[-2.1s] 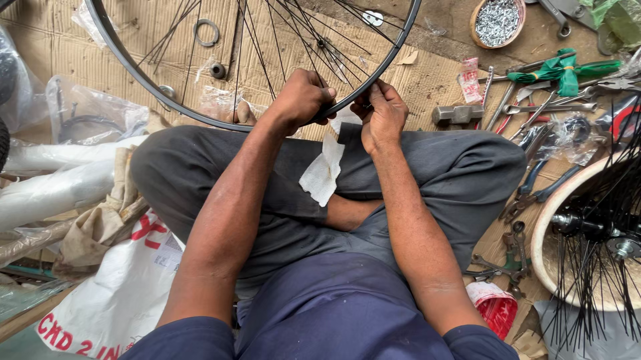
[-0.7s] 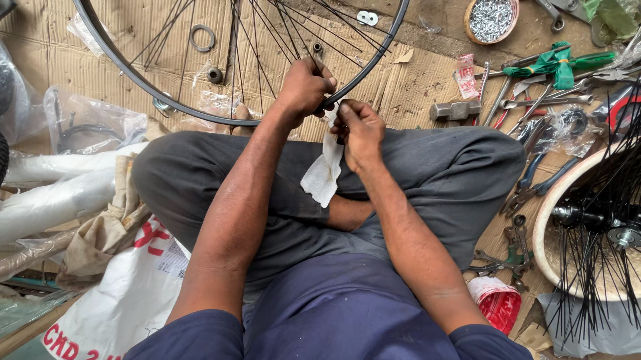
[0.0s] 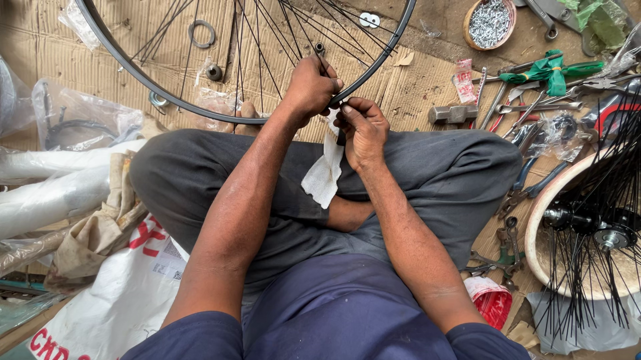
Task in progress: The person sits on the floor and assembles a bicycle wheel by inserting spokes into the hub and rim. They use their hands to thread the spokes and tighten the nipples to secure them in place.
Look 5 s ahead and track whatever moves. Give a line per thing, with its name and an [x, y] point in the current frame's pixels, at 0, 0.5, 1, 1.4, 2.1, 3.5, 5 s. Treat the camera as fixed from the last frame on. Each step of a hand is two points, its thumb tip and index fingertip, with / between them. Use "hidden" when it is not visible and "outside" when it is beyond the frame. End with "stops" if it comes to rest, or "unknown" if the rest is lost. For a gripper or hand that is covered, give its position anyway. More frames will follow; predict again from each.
left hand: [341, 79]/[335, 79] [340, 79]/[333, 82] [341, 81]/[332, 84] [340, 80]/[332, 84] [339, 79]/[332, 84] [335, 85]/[331, 86] [328, 69]/[321, 72]
right hand: [347, 107]/[349, 103] [354, 93]/[338, 99] [351, 106]/[346, 99] [358, 102]/[347, 107] [355, 95]/[342, 98] [346, 105]/[349, 91] [381, 84]/[377, 81]

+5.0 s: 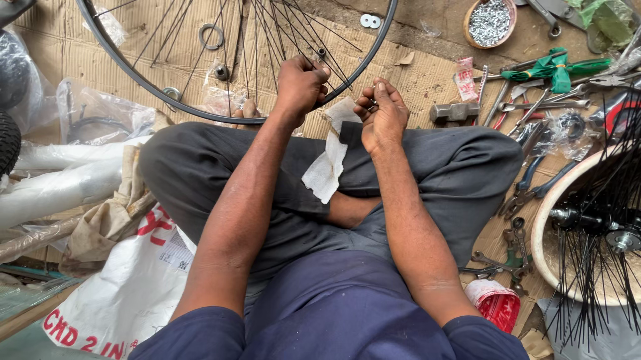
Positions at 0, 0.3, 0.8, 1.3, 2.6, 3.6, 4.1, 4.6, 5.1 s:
left hand: [327, 69]/[321, 73] [336, 78]/[328, 79] [333, 84]/[330, 85] [329, 83]/[325, 80] [329, 76]/[330, 80] [325, 75]/[321, 72] [331, 73]/[323, 71] [335, 74]/[324, 75] [337, 72]/[324, 74]
right hand: [380, 85]/[376, 82] [365, 89]/[364, 85] [355, 87]/[355, 86] [353, 89]/[354, 88] [356, 89]/[355, 88] [341, 101]/[340, 95] [343, 93]/[345, 84] [345, 95]/[347, 84] [350, 93]/[346, 95]

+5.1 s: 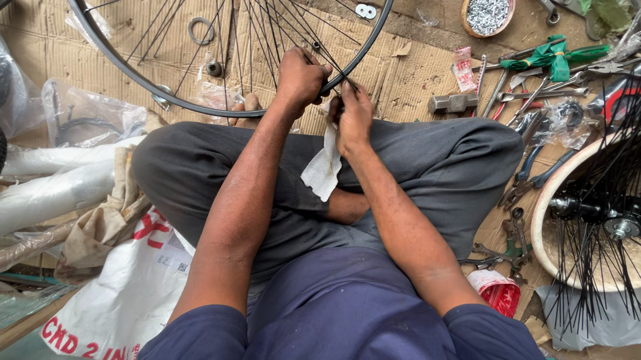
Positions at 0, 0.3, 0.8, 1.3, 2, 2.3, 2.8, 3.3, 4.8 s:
black spoked bicycle wheel: [230, 39] [231, 38] [230, 41] [229, 40] [229, 38] [230, 36] [230, 36] [249, 36] [222, 16]
left hand: [329, 66]/[317, 68] [329, 66]/[316, 68] [328, 68]/[314, 71] [329, 66]/[316, 69] [328, 67]/[315, 68] [332, 70]/[317, 70] [304, 74]/[305, 73] [265, 71]/[249, 60] [281, 20]/[283, 20]
right hand: [344, 88]/[339, 89] [342, 86]/[337, 86] [339, 95]/[345, 81] [342, 85]/[336, 91] [342, 82]/[335, 86] [342, 85]/[337, 81] [348, 83]/[344, 82] [372, 81]/[372, 77] [304, 42]/[303, 49]

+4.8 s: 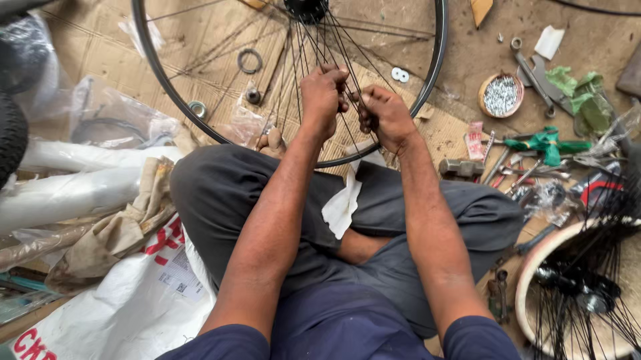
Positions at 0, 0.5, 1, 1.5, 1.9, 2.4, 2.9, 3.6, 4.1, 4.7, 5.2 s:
black spoked bicycle wheel: [290, 55] [300, 51] [294, 74] [298, 91] [293, 91] [288, 91] [285, 89] stops
left hand: [342, 69]/[343, 69] [355, 62]/[342, 55] [362, 103]/[362, 112] [368, 132]/[360, 134] [370, 127]/[362, 129] [368, 125]/[358, 128] [366, 127]/[358, 127] [368, 114]/[359, 118] [368, 118]/[360, 119] stops
right hand: [362, 94]/[358, 99] [367, 121]/[361, 112] [412, 152]/[412, 145] [402, 142]/[398, 142] [392, 135]/[390, 136] [390, 133]/[388, 134] [390, 131]/[388, 133] [386, 138]/[384, 136] [369, 147]/[370, 144] [366, 147]/[365, 144] [374, 139]/[365, 137]

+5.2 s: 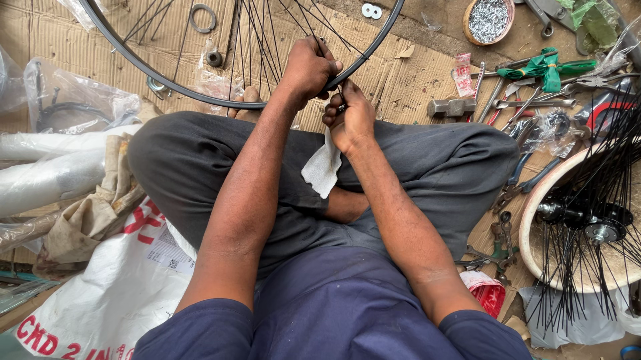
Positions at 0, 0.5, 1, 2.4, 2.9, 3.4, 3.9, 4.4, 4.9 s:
black spoked bicycle wheel: [241, 36] [240, 34] [241, 32] [241, 28] [242, 28] [242, 26] [239, 30] [254, 35] [253, 35]
left hand: [339, 62]/[331, 63] [338, 60]/[328, 61] [340, 61]/[331, 62] [339, 61]/[329, 63] [340, 61]/[330, 62] [340, 60]/[330, 60] [320, 57]/[322, 54] [288, 73]/[272, 62] [304, 58]/[291, 72]
right hand: [349, 82]/[339, 82] [346, 84]/[340, 77] [348, 80]/[340, 81] [350, 83]/[341, 82] [347, 87]/[343, 80] [349, 88]/[345, 82] [368, 91]/[368, 77] [388, 81]/[383, 80] [366, 81]/[362, 79]

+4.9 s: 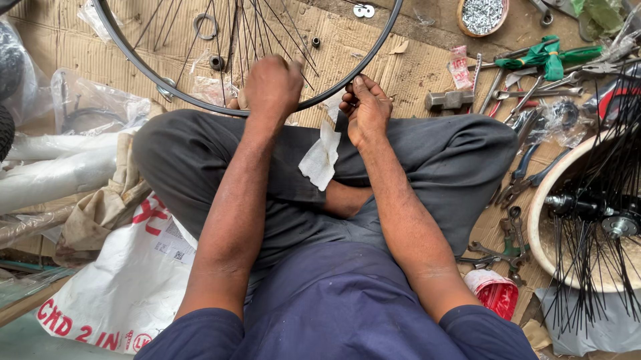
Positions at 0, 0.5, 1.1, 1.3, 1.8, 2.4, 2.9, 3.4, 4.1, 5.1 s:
left hand: [297, 59]/[286, 73] [326, 71]/[320, 75] [333, 61]/[323, 61] [331, 59]/[320, 56] [330, 57]/[320, 59] [329, 57]/[320, 57] [330, 57]/[321, 57] [330, 57]/[321, 58] [331, 54]/[321, 57] [330, 52]/[320, 58]
right hand: [361, 80]/[357, 79] [361, 70]/[360, 65] [370, 57]/[369, 55] [362, 70]/[361, 66] [338, 84]/[344, 78] [337, 83]/[344, 81] [335, 83]/[341, 81] [337, 81]/[344, 78] [334, 83]/[337, 80] [333, 81]/[337, 79]

